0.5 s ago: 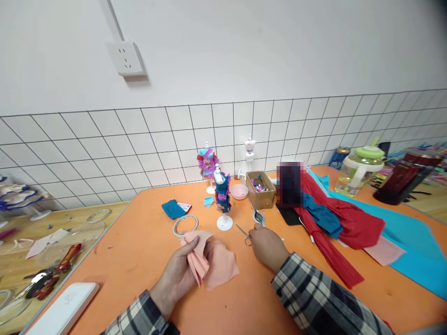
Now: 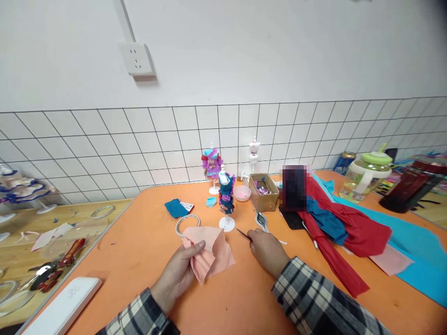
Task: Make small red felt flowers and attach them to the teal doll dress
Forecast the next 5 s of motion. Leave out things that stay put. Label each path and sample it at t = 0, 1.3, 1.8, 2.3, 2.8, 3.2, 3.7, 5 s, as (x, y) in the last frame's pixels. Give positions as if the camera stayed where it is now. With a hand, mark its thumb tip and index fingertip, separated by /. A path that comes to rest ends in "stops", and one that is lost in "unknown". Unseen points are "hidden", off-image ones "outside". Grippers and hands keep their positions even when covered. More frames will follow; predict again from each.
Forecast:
small metal scissors: (247, 237) (234, 277) (234, 274) (234, 272) (233, 275) stops
left hand: (207, 244)/(207, 235) (218, 251)/(220, 239) (221, 258)/(223, 239) (220, 255)/(222, 247) (221, 255)/(223, 248) (222, 255)/(223, 253) (222, 257)/(222, 252) (223, 260)/(223, 260)
right hand: (255, 240)/(251, 241) (228, 285)/(232, 287) (229, 284)/(232, 286) (229, 283)/(231, 287) (228, 285)/(230, 289) stops

